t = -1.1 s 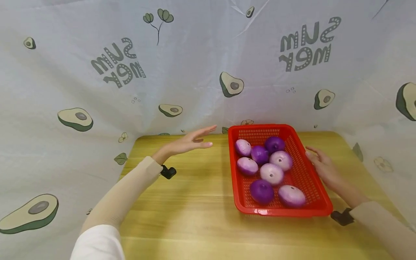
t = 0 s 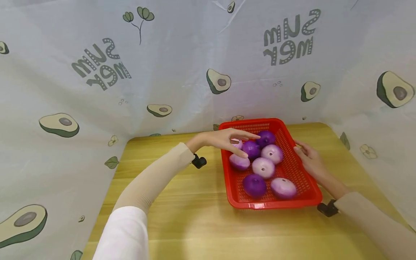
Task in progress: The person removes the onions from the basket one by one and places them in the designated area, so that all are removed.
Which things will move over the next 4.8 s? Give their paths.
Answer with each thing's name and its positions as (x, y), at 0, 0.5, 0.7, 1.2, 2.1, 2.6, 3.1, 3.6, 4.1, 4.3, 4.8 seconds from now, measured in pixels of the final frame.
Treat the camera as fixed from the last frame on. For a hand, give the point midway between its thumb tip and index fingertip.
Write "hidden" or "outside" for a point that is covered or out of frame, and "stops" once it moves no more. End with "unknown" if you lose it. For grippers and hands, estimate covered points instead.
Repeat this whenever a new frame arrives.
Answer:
pale purple onion: (283, 188) (283, 188) (283, 188) (283, 188) (283, 188) (284, 189) (285, 187) (286, 177) (277, 167) (268, 159) (244, 146)
left hand: (261, 148) (282, 161) (289, 166) (298, 178) (300, 189) (297, 194) (298, 191) (298, 178) (288, 165) (279, 158) (253, 144)

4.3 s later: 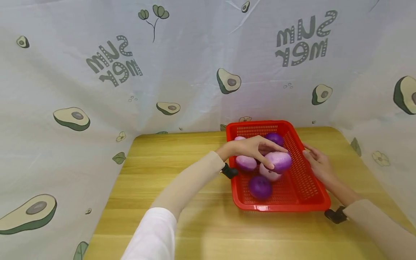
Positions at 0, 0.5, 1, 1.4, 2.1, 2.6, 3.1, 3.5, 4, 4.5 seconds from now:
pale purple onion: (278, 161) (252, 147) (229, 139) (219, 139) (205, 144) (198, 147) (194, 148) (194, 149) (200, 150) (200, 150)
left hand: (289, 161) (262, 146) (238, 138) (228, 138) (212, 142) (207, 145) (203, 146) stops

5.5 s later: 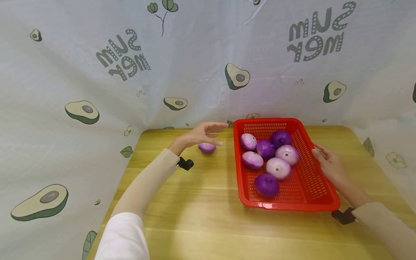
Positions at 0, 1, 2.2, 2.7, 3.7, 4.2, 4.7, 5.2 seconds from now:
dark purple onion: (266, 185) (266, 185) (266, 185) (268, 187) (269, 190) (272, 186) (275, 170) (260, 161)
left hand: (232, 135) (268, 162) (282, 183) (280, 188) (281, 193) (285, 188) (285, 169) (269, 160)

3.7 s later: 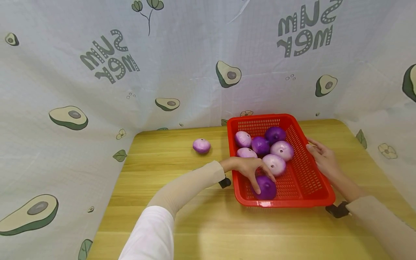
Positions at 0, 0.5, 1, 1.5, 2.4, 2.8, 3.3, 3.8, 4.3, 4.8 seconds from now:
dark purple onion: (265, 188) (267, 184) (269, 167) (253, 159) (221, 156) (205, 157) (184, 153) (179, 149) (178, 146) (178, 144)
left hand: (277, 190) (280, 185) (279, 166) (263, 157) (231, 154) (214, 155) (192, 151) (186, 146) (186, 143) (186, 141)

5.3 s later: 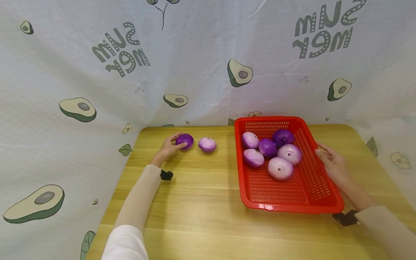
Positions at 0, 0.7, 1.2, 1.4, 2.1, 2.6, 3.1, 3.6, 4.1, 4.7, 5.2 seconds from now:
left hand: (191, 138) (187, 134) (199, 129) (209, 128) (249, 134) (271, 139) (288, 145) (296, 152) (298, 159) (298, 165) (299, 171)

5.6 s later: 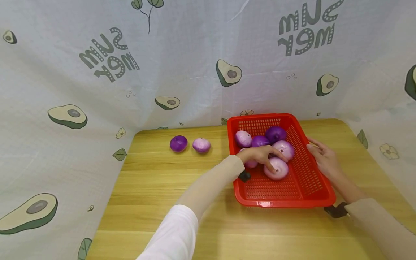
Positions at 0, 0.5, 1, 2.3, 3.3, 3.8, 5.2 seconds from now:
pale purple onion: (276, 168) (280, 169) (283, 164) (242, 133) (186, 124) (165, 131) (151, 144)
left hand: (292, 168) (294, 168) (297, 162) (252, 128) (193, 120) (171, 127) (157, 139)

